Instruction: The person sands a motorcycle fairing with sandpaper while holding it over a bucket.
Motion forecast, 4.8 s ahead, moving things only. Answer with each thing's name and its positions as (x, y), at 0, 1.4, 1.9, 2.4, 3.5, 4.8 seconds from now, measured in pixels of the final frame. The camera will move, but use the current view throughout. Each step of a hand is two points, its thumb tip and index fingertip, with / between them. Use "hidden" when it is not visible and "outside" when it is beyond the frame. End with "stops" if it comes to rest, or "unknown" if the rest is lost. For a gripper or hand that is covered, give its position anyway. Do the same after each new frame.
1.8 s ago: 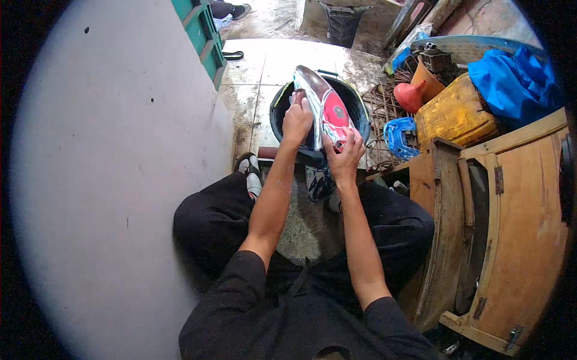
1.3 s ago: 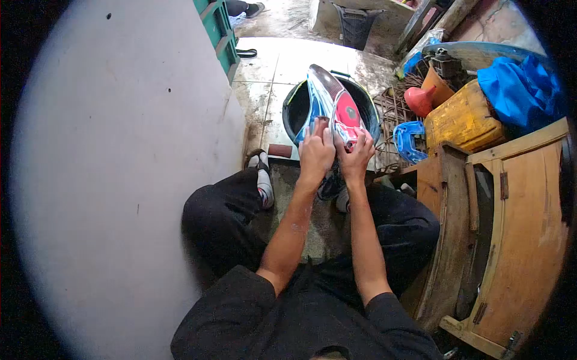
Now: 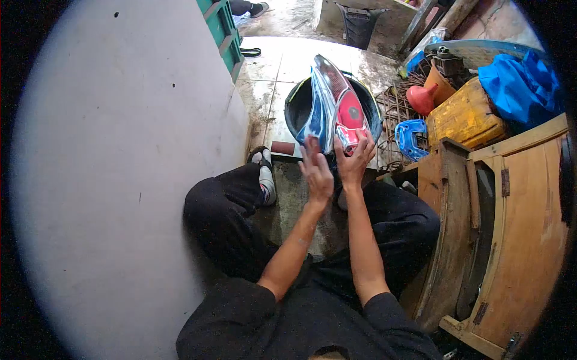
folded brown sandpaper piece: (312, 143) (299, 138) (321, 137) (319, 140) (324, 140) (297, 133)
left hand: (321, 154)/(311, 136) (306, 142)/(301, 133) (321, 148)/(322, 132) (320, 153)/(320, 135) (322, 151)/(320, 135) (297, 137)/(297, 128)

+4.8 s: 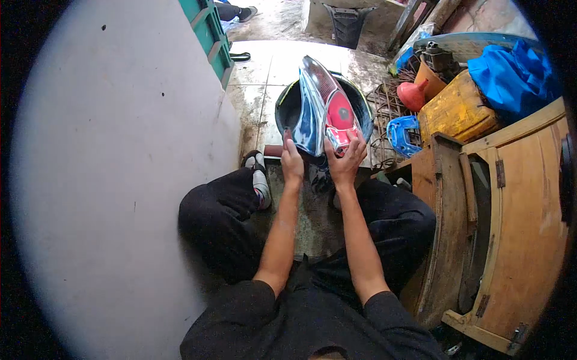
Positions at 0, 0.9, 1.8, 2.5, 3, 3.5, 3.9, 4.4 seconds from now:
folded brown sandpaper piece: (288, 136) (290, 137) (303, 127) (303, 129) (293, 133) (288, 134) (286, 140) (302, 137)
left hand: (288, 139)/(288, 131) (294, 139)/(293, 132) (306, 132)/(303, 147) (304, 132)/(304, 135) (299, 135)/(298, 142) (295, 135)/(295, 141) (293, 140)/(290, 140) (305, 145)/(302, 131)

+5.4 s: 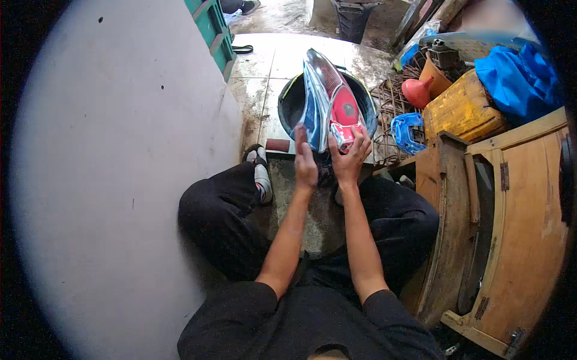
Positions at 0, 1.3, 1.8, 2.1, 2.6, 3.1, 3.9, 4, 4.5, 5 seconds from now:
left hand: (310, 146)/(307, 127) (286, 137)/(297, 128) (291, 144)/(302, 136) (291, 142)/(295, 132) (293, 145)/(301, 135) (297, 150)/(313, 156) (301, 146)/(304, 132) (293, 140)/(296, 129) (292, 135)/(295, 128) (300, 143)/(299, 132)

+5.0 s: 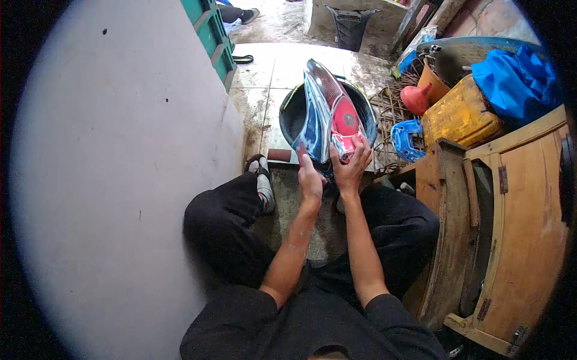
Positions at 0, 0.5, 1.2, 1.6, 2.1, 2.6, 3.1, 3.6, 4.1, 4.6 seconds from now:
folded brown sandpaper piece: (302, 148) (299, 143) (302, 149) (299, 147) (299, 145) (293, 136) (290, 135) (293, 139) (312, 152) (316, 150)
left hand: (302, 154)/(301, 143) (296, 150)/(296, 136) (297, 152)/(298, 139) (298, 151)/(298, 140) (298, 151)/(298, 138) (290, 143)/(295, 131) (287, 143)/(292, 133) (290, 146)/(295, 136) (308, 166)/(316, 163) (311, 163)/(321, 159)

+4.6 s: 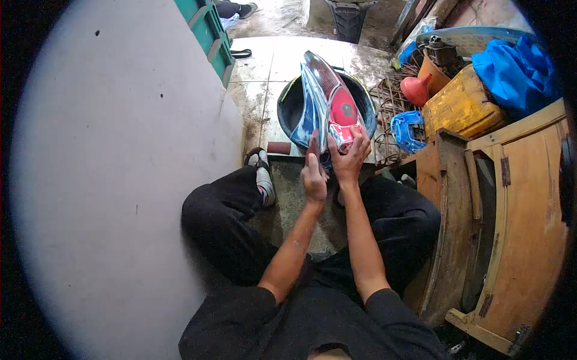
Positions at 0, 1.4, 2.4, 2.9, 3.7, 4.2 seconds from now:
folded brown sandpaper piece: (314, 141) (314, 146) (313, 136) (303, 112) (316, 117) (302, 119)
left hand: (308, 155)/(319, 151) (307, 157)/(325, 165) (312, 144)/(311, 130) (309, 112)/(305, 119) (323, 123)/(315, 122) (310, 125)/(308, 132)
right hand: (329, 139)/(353, 129) (328, 139)/(353, 128) (336, 150)/(362, 136) stops

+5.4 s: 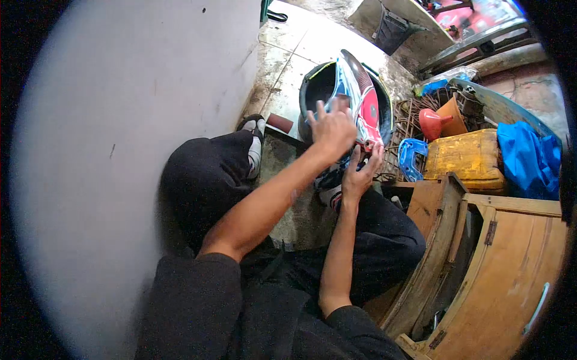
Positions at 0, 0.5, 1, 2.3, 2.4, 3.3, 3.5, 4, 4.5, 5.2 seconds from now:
folded brown sandpaper piece: (342, 103) (329, 96) (349, 102) (338, 110) (330, 107) (327, 104) (342, 113) (337, 114) (322, 104) (331, 109)
left hand: (349, 113)/(340, 110) (335, 101)/(328, 105) (354, 113)/(345, 102) (340, 119)/(330, 116) (338, 119)/(329, 115) (332, 117)/(322, 117) (343, 125)/(332, 120) (344, 125)/(335, 127) (310, 96)/(322, 112) (337, 121)/(331, 107)

